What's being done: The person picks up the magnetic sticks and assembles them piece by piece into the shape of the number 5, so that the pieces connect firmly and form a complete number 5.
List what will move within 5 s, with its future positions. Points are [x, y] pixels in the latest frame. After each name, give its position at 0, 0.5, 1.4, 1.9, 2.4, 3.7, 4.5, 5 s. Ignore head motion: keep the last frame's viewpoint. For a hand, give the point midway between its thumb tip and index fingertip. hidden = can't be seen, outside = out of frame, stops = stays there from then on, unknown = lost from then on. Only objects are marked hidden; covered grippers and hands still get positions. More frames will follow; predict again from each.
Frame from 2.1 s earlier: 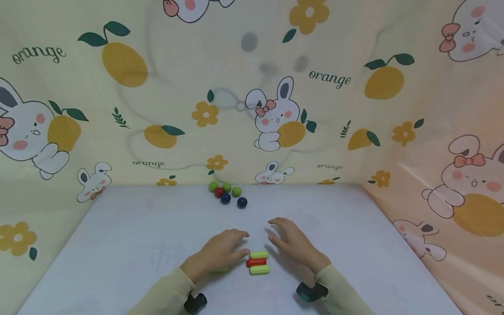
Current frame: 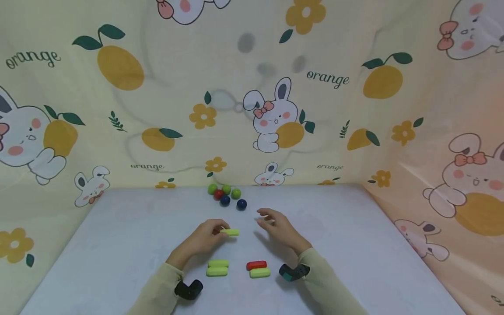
dark blue magnetic ball: [242, 205] [242, 205] [251, 212] [250, 225] [246, 230] stops
left hand: [233, 232] [231, 231] [231, 230] [231, 230] [232, 231] [233, 233] [227, 223] [223, 211]
right hand: [262, 216] [251, 205] [255, 214] [251, 227] [246, 232] stops

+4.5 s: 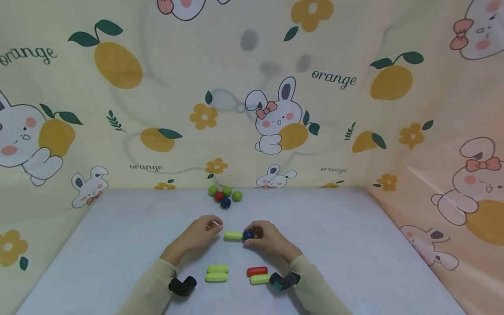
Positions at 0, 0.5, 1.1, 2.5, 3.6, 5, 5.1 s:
green magnetic ball: [213, 191] [213, 191] [212, 191] [205, 212] [216, 234] stops
left hand: [227, 226] [224, 214] [217, 193] [212, 210] [224, 234] stops

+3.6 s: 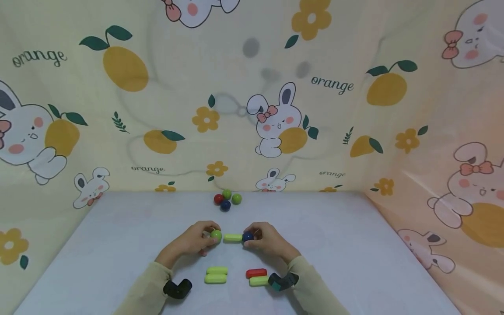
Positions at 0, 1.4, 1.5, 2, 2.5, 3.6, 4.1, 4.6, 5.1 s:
light green magnetic stick: [217, 270] [217, 270] [217, 270] [217, 270] [217, 270] [217, 270] [217, 270] [214, 256] [213, 250]
left hand: [224, 236] [225, 238] [225, 238] [225, 238] [223, 233] [227, 261] [225, 270] [223, 258] [221, 248]

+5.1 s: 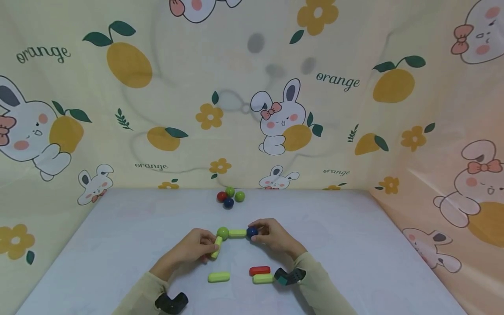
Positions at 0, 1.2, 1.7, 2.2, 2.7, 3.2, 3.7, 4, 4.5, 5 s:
left hand: [224, 246] [226, 244] [227, 245] [225, 245] [218, 233] [218, 214] [220, 204] [223, 200] [229, 194] [236, 195]

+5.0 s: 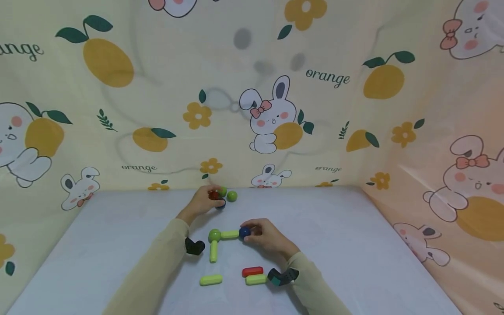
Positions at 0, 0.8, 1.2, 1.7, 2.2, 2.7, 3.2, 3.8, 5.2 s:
dark blue magnetic ball: [220, 203] [218, 202] [213, 198] [207, 204] [200, 222] [199, 237] [199, 247] [199, 256] [206, 262]
left hand: [227, 195] [225, 202] [220, 198] [215, 203] [208, 222] [209, 238] [209, 248] [207, 259] [214, 263]
right hand: [247, 233] [247, 233] [247, 233] [247, 233] [247, 232] [246, 232] [237, 229] [219, 249] [216, 247]

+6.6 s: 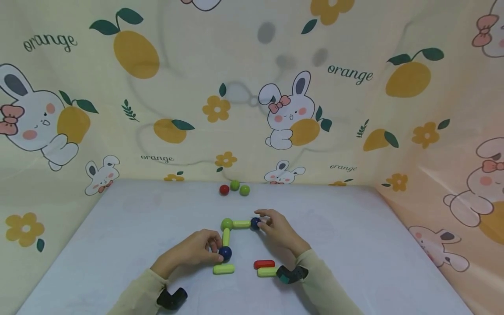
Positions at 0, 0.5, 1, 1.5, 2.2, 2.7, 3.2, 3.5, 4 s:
red magnetic stick: [264, 264] [264, 264] [264, 264] [264, 264] [264, 264] [264, 260] [259, 250] [254, 247] [246, 247]
left hand: [227, 254] [228, 253] [230, 249] [234, 242] stops
right hand: [260, 218] [261, 222] [262, 221] [267, 224] [269, 260] [269, 259] [267, 250] [260, 247] [252, 248]

